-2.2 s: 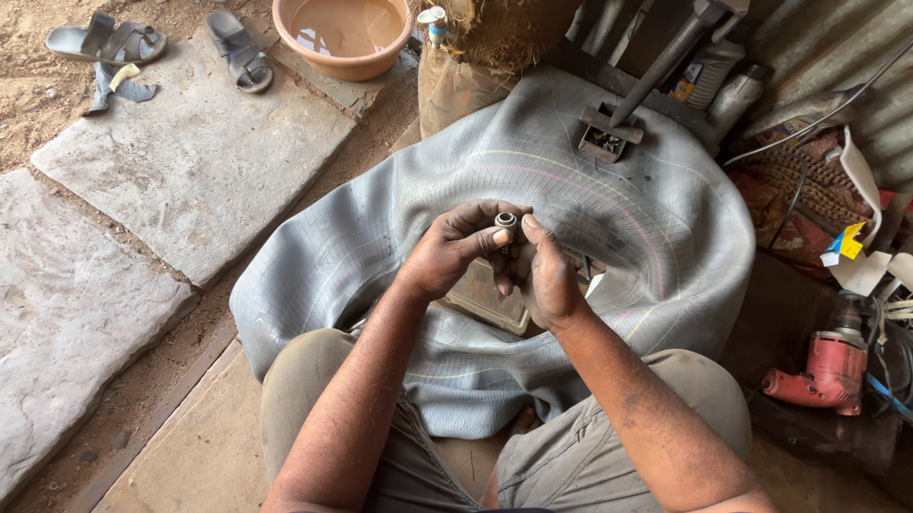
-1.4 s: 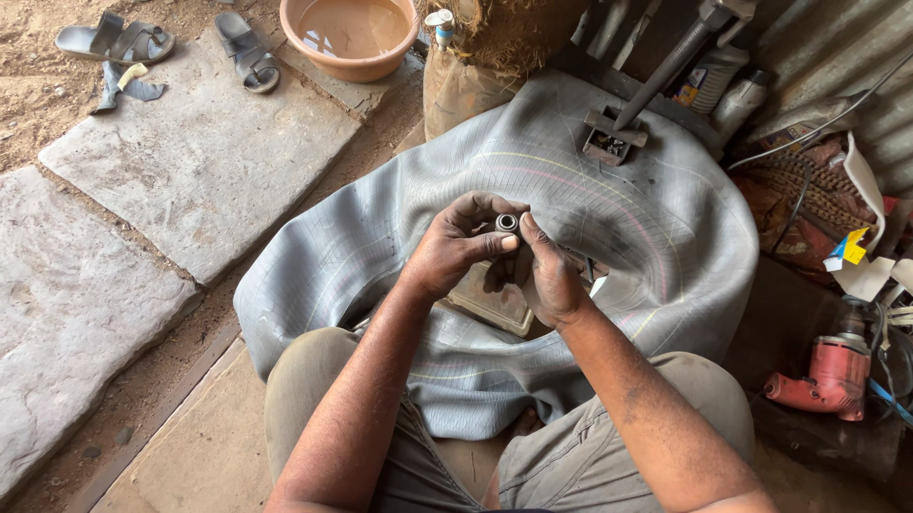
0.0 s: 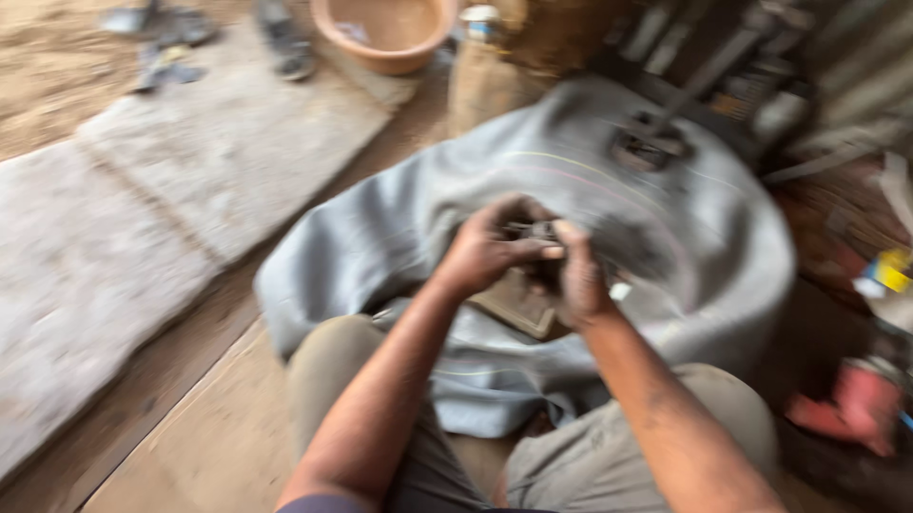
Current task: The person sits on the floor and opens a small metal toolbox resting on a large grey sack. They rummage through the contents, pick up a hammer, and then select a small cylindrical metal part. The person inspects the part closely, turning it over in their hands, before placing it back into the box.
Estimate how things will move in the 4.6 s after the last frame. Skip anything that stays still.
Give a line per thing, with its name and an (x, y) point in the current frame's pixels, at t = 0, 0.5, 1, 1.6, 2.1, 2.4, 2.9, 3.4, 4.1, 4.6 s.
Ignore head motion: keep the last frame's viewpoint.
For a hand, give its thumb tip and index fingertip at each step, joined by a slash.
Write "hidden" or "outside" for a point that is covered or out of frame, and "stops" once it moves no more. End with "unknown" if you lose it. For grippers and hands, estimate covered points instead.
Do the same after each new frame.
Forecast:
small cylindrical metal part: (541, 232) (550, 226) (547, 226) (535, 208) (533, 216) (532, 224) (537, 233) (544, 235) (527, 218) (493, 209)
left hand: (554, 246)/(544, 220) (554, 243)/(551, 211) (544, 242)/(543, 215) (528, 218)/(536, 192) (515, 211)/(546, 194) (519, 217)/(562, 211) (526, 234)/(564, 233) (545, 249)/(575, 225) (532, 233)/(544, 207) (488, 190)/(509, 198)
right hand: (570, 221)/(534, 236) (573, 221)/(550, 237) (563, 228)/(549, 220) (541, 231)/(530, 223) (538, 246)/(522, 233) (534, 255)/(520, 241) (539, 264)/(522, 253) (547, 263)/(530, 241) (533, 250)/(525, 247) (532, 295)/(540, 286)

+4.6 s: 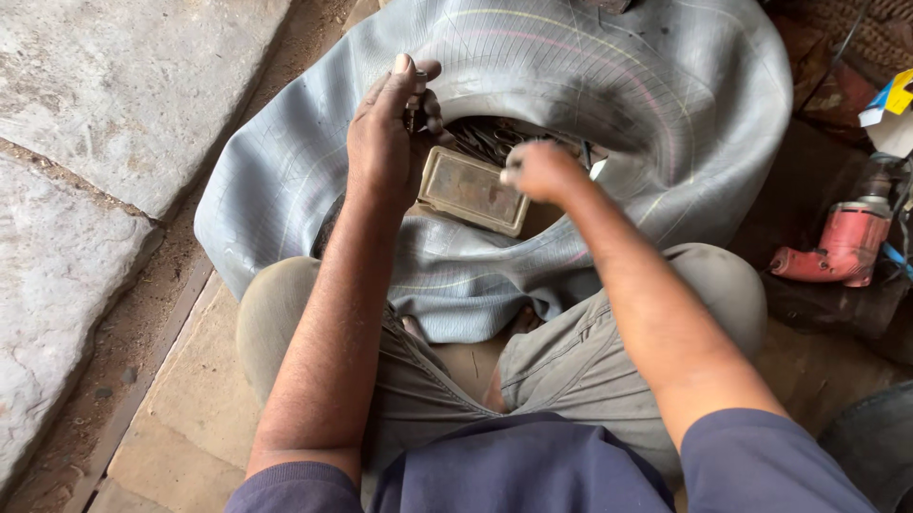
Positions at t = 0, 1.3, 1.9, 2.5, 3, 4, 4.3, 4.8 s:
small cylindrical metal part: (418, 88) (432, 107) (424, 111) (404, 94) stops
small beige toolbox with hinged lid: (474, 191) (477, 185) (475, 167) (483, 164) (482, 166) stops
left hand: (402, 63)/(436, 68) (435, 87)/(434, 74) (428, 79)/(428, 70) (407, 66)/(408, 57) (408, 68)/(409, 58) stops
right hand: (502, 178)/(510, 165) (505, 233)/(505, 169) (538, 141)/(539, 127) (541, 142)/(544, 136) (539, 145)/(538, 136) (538, 150)/(539, 134) (539, 156)/(538, 139) (531, 170)/(528, 154)

